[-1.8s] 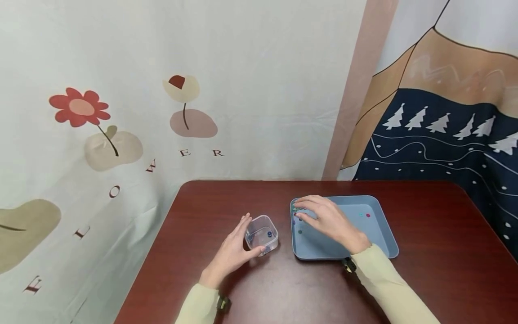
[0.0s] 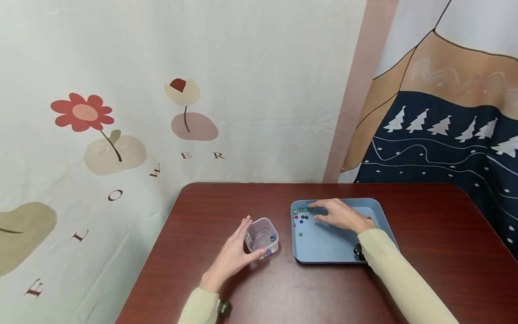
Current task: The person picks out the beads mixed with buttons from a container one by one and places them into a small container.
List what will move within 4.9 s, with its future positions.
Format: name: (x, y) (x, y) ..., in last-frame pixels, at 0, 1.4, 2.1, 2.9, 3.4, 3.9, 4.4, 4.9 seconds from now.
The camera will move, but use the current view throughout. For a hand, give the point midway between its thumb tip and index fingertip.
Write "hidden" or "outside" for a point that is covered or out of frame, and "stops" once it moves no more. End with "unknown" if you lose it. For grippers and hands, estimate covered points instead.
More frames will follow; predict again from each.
clear dark-tinted glass bead: (310, 209) (310, 209) (311, 213) (314, 216) (315, 211) (312, 206) (306, 206) (294, 213)
right hand: (305, 214) (308, 218) (307, 219) (308, 219) (308, 213) (306, 209) (301, 209) (288, 215)

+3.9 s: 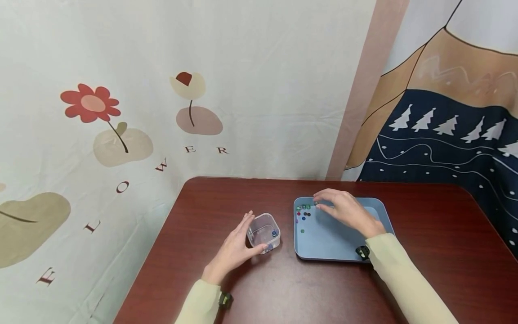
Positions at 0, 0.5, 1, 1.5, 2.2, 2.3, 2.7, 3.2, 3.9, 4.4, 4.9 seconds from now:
clear dark-tinted glass bead: (315, 203) (310, 203) (298, 210) (279, 220) (267, 226) (268, 225) (268, 226) stops
right hand: (309, 206) (304, 206) (291, 212) (271, 222) (261, 227) (260, 227) (260, 228) (261, 227) (277, 218) (294, 216) (300, 213)

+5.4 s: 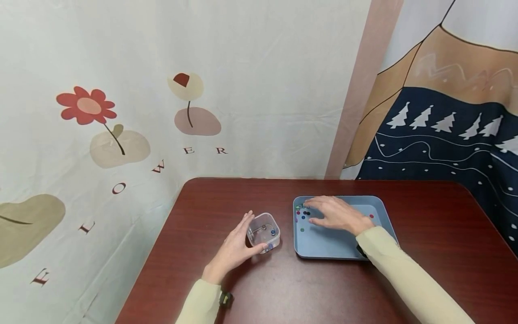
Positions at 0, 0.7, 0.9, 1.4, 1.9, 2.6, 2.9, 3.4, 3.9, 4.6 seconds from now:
green glass bead: hidden hidden hidden (308, 210) (307, 214) (310, 216) (311, 215) (310, 208) (302, 206) (282, 218)
right hand: (300, 214) (301, 214) (301, 213) (303, 216) (303, 218) (305, 219) (304, 218) (303, 211) (295, 210) (276, 220)

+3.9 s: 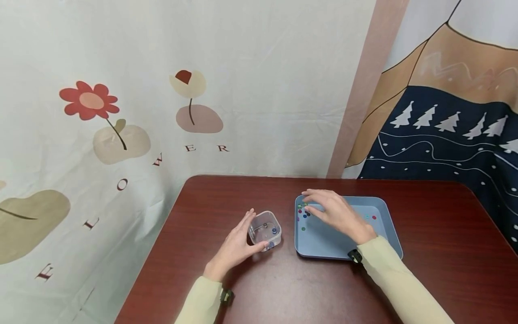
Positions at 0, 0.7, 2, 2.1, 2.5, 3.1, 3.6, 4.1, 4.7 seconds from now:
green glass bead: (305, 203) (284, 214) (274, 228) (274, 228) (273, 229) (257, 237) stops
right hand: (297, 208) (278, 218) (265, 229) (265, 229) (265, 229) (269, 225) (284, 220) (296, 213) (300, 212)

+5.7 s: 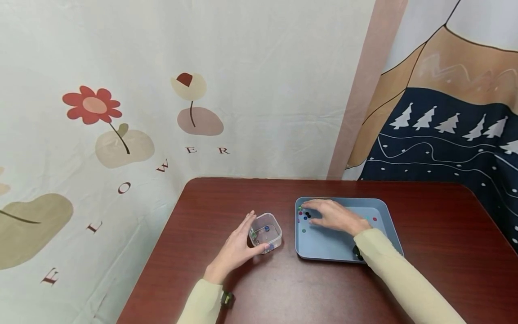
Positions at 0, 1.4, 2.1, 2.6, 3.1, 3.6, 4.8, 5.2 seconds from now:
dark green glass bead: hidden (307, 212) (310, 217) (311, 219) (312, 214) (310, 210) (296, 213) (290, 216)
right hand: (299, 216) (303, 218) (303, 220) (304, 221) (305, 217) (304, 212) (289, 215) (282, 218)

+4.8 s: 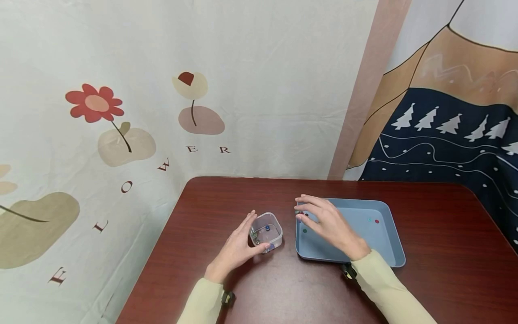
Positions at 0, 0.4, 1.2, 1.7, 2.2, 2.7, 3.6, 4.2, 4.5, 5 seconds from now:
dark green glass bead: (297, 212) (291, 216) (276, 225) (274, 227) (275, 227) (277, 232) stops
right hand: (290, 215) (283, 218) (268, 228) (266, 229) (267, 228) (272, 225) (296, 213) stops

